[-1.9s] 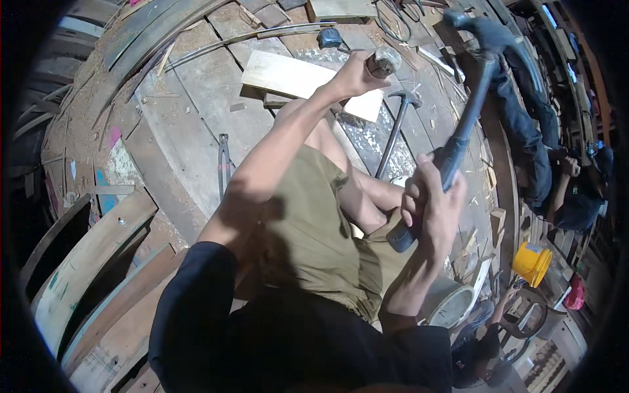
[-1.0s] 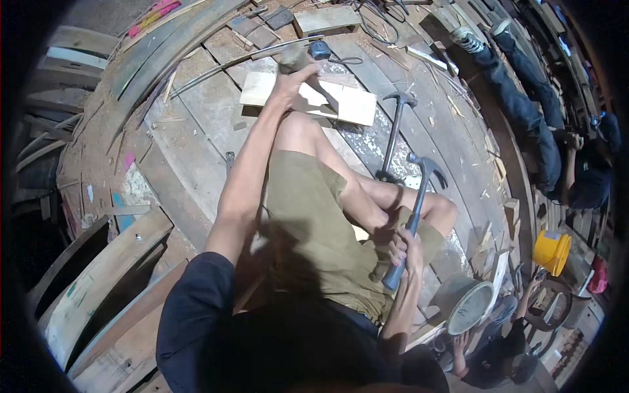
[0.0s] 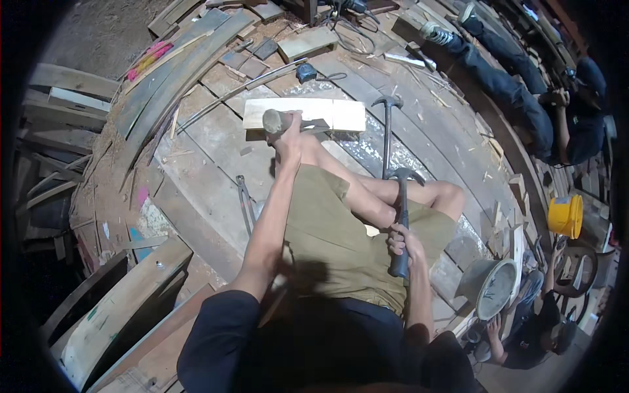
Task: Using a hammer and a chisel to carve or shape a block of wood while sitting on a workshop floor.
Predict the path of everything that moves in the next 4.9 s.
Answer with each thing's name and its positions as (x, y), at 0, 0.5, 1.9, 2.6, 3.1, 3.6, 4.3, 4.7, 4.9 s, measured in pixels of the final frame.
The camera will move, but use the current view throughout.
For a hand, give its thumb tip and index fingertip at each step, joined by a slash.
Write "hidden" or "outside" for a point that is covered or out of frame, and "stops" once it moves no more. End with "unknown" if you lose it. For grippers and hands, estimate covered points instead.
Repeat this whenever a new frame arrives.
claw hammer with dark blue grip: (403, 219) (400, 222) (396, 192) (395, 190) (395, 188) (394, 188) (395, 189) (399, 181) (407, 147)
wooden-handled chisel: (293, 124) (304, 113) (296, 113) (313, 79) (327, 79) (324, 74) (317, 74) (324, 74) (328, 73)
left hand: (300, 114)/(297, 115) (313, 102)/(303, 102) (308, 103)/(304, 103) (320, 60)/(319, 67) (335, 60)/(333, 67) (330, 52)/(327, 57) (321, 53)/(317, 56) (333, 56)/(331, 63) (340, 58)/(337, 62)
right hand: (393, 226)/(396, 230) (390, 227)/(396, 234) (386, 196)/(390, 203) (386, 193)/(392, 201) (387, 192)/(393, 201) (386, 191)/(393, 201) (387, 191)/(393, 202) (389, 188)/(393, 195) (395, 162)/(400, 172)

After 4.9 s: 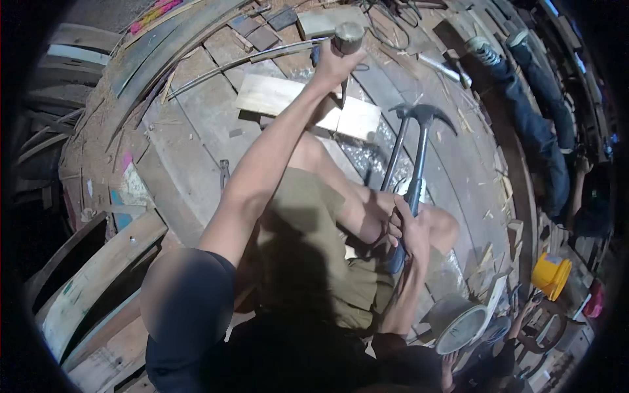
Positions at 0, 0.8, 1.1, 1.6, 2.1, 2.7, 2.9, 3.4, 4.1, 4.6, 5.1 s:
claw hammer with dark blue grip: (416, 185) (405, 118) (481, 77) (419, 109) (417, 91) (476, 81) (433, 113) (521, 103) (410, 107) (402, 116) (397, 117)
wooden-handled chisel: (345, 67) (346, 64) (346, 63) (351, 66) (348, 68) (353, 70) (354, 71) (359, 74) (353, 75) (347, 75) (347, 72)
left hand: (365, 53)/(360, 56) (372, 56)/(364, 51) (373, 57)/(366, 53) (376, 59)/(367, 49) (372, 62)/(363, 47) (382, 64)/(374, 53) (381, 65)/(373, 52) (385, 66)/(369, 63) (372, 68)/(366, 66) (365, 72)/(354, 61) (365, 68)/(358, 67)
right hand: (397, 198)/(399, 211) (390, 149)/(397, 163) (435, 124)/(441, 139) (402, 148)/(413, 164) (411, 124)/(420, 135) (439, 124)/(442, 133) (421, 147)/(425, 158) (467, 134)/(471, 147) (399, 147)/(403, 159) (390, 153)/(393, 164) (381, 151)/(384, 165)

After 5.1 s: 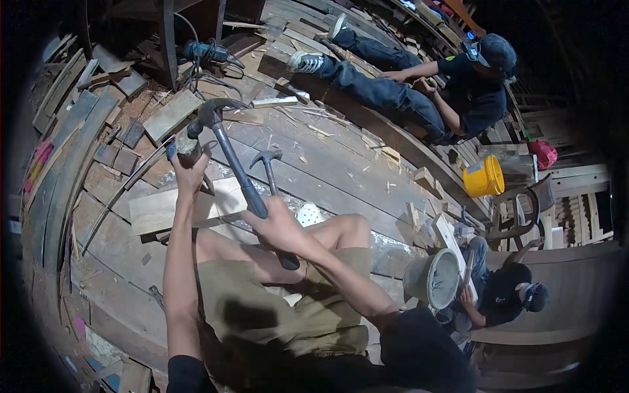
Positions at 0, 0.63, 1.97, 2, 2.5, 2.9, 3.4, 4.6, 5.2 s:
claw hammer with dark blue grip: (244, 181) (257, 202) (291, 244) stops
left hand: (207, 151)/(202, 153) (201, 153)/(193, 153) (199, 149)/(197, 157) (200, 149)/(197, 157) (205, 152)/(202, 151) (223, 148)/(212, 136) (209, 147)/(199, 141) (201, 151)/(199, 160) (201, 151)/(199, 161)
right hand: (248, 215)/(257, 224) (253, 224)/(261, 232) (284, 255)/(293, 261) stops

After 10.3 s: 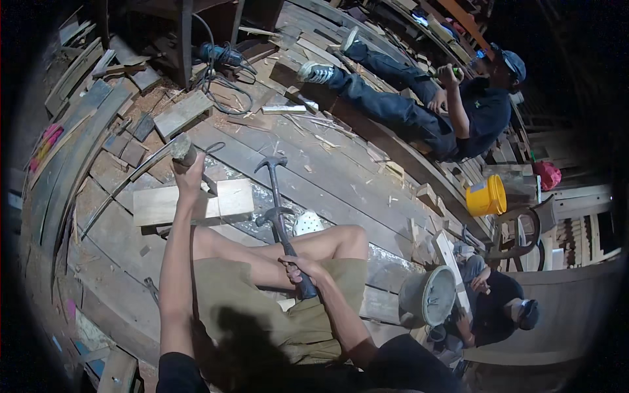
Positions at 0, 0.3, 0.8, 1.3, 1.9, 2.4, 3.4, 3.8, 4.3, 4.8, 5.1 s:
claw hammer with dark blue grip: (289, 250) (292, 252) (291, 251) (290, 248) (288, 249) (287, 250) (288, 251) (288, 251) (305, 243) (296, 118) (279, 185)
wooden-handled chisel: (196, 169) (201, 168) (205, 161) (203, 158) (196, 161) (201, 160) (199, 160) (198, 159) (203, 157) (201, 159) (213, 169)
left hand: (202, 152)/(201, 160) (215, 154)/(210, 142) (223, 144)/(199, 129) (216, 139)/(206, 126) (204, 148)/(199, 150) (209, 142)/(204, 151) (202, 146)/(200, 153) (206, 144)/(200, 148) (217, 145)/(212, 142) (216, 147)/(212, 145) (230, 154)/(220, 140)
right hand: (283, 258)/(290, 263) (285, 255)/(290, 259) (266, 251)/(272, 254) (283, 256)/(288, 260) (281, 257)/(290, 263) (279, 257)/(285, 263) (280, 257)/(288, 263) (280, 258)/(290, 264) (296, 250)/(300, 258) (272, 169)/(285, 179) (273, 233)/(287, 240)

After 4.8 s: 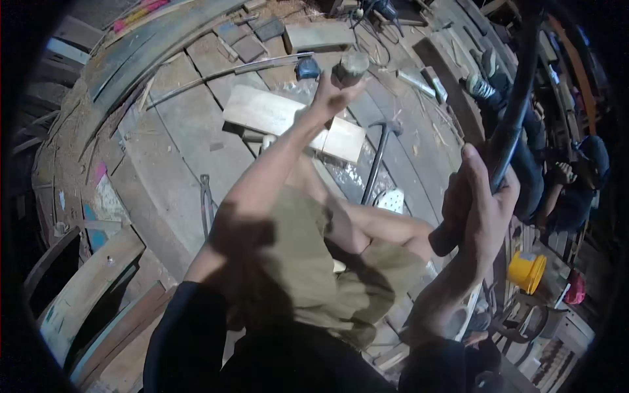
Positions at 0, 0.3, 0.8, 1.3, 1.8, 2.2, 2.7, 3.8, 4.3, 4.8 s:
claw hammer with dark blue grip: (509, 128) (450, 169) (421, 246) (389, 281) (371, 281) (380, 278) (371, 266) (367, 230) stops
wooden-handled chisel: (340, 87) (348, 104) (315, 89) (310, 85) (330, 85) (340, 88) (325, 92) (331, 88) stops
left hand: (364, 86)/(358, 81) (375, 100)/(369, 81) (328, 78)/(324, 89) (321, 70)/(319, 80) (345, 72)/(341, 79) (358, 81)/(350, 86) (347, 79)/(336, 66) (346, 80)/(340, 81) (342, 81)/(335, 80) (349, 82)/(340, 77)
right hand: (464, 154)/(464, 169) (419, 209)/(426, 222) (403, 261)/(407, 271) (375, 292)/(379, 298) (358, 294)/(361, 300) (365, 288)/(372, 298) (359, 276)/(360, 282) (356, 234)/(359, 242) stops

